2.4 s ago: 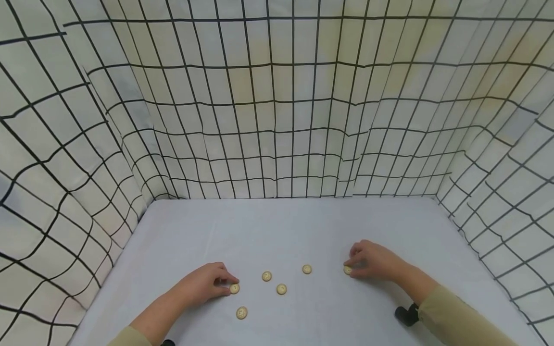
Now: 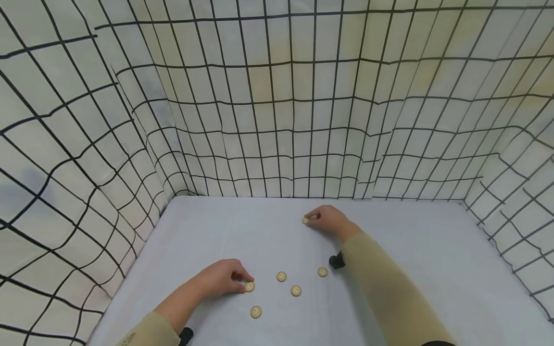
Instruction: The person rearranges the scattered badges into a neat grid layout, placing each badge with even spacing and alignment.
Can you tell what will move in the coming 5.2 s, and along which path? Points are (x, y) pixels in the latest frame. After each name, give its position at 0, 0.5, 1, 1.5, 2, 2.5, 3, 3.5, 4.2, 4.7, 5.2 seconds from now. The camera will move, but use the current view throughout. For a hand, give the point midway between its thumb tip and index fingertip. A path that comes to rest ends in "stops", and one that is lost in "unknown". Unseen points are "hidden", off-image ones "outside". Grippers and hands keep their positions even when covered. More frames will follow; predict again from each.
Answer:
round gold badge: (322, 272) (322, 272) (322, 272) (322, 272) (322, 272) (322, 271) (322, 271) (324, 269) (329, 258) (333, 241) (331, 224)
right hand: (295, 219) (295, 219) (295, 225) (302, 246) (311, 270) (312, 270) (312, 271) (313, 268) (319, 258) (322, 241) (320, 224)

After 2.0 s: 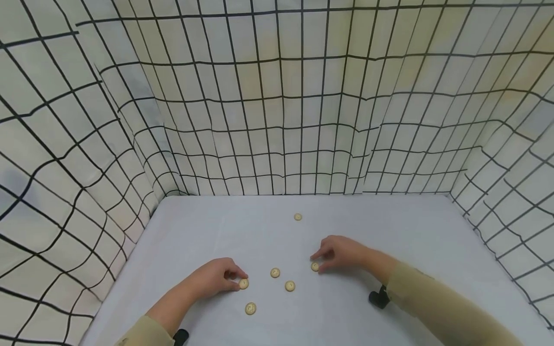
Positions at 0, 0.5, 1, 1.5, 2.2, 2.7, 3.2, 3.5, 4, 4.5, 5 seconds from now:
round gold badge: (315, 266) (315, 266) (315, 266) (316, 264) (321, 253) (325, 236) (323, 220) (322, 215) stops
right hand: (304, 265) (304, 266) (305, 266) (306, 264) (311, 253) (314, 237) (312, 220) (310, 215) stops

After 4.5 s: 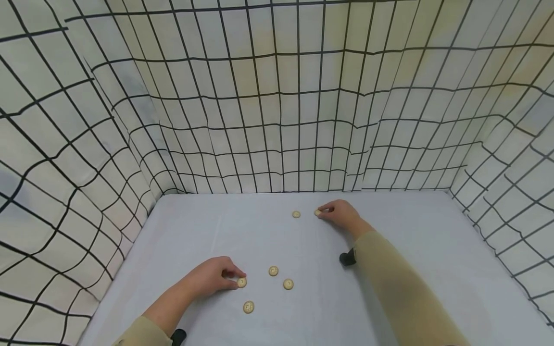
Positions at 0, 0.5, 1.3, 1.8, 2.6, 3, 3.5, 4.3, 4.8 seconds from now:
round gold badge: (288, 284) (288, 284) (288, 284) (288, 284) (288, 284) (288, 285) (288, 285) (289, 284) (295, 273)
right hand: (307, 213) (308, 213) (308, 225) (296, 253) (281, 282) (278, 283) (278, 283) (279, 284) (284, 273)

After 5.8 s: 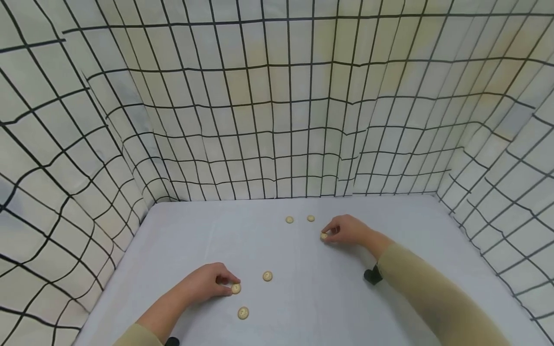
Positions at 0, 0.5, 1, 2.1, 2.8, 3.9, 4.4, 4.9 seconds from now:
round gold badge: (324, 236) (334, 219) (334, 217) (334, 216) hidden (334, 216) stops
right hand: (313, 237) (323, 219) (322, 216) (323, 216) (317, 223) (273, 262) (262, 272) (257, 276)

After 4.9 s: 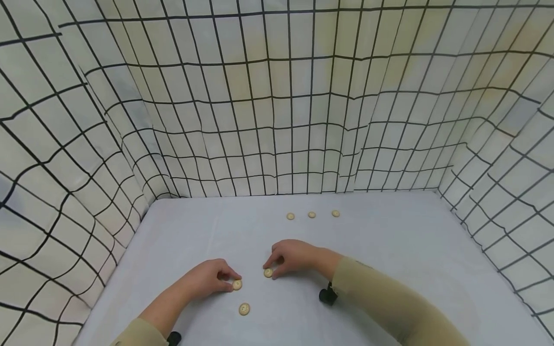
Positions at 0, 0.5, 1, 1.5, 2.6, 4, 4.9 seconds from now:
round gold badge: (268, 273) (268, 273) (270, 271) (276, 263) (330, 232) (339, 226) (340, 226)
right hand: (258, 273) (258, 273) (260, 270) (266, 263) (318, 233) (329, 226) (319, 234)

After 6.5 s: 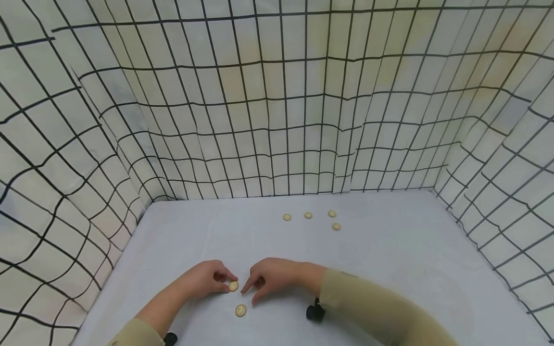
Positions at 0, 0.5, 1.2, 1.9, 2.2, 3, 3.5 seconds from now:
round gold badge: (241, 310) (241, 310) (240, 311) (241, 311) (245, 307) (259, 291) (279, 273)
right hand: (238, 297) (232, 304) (232, 306) (232, 309) (234, 306) (250, 291) (269, 274)

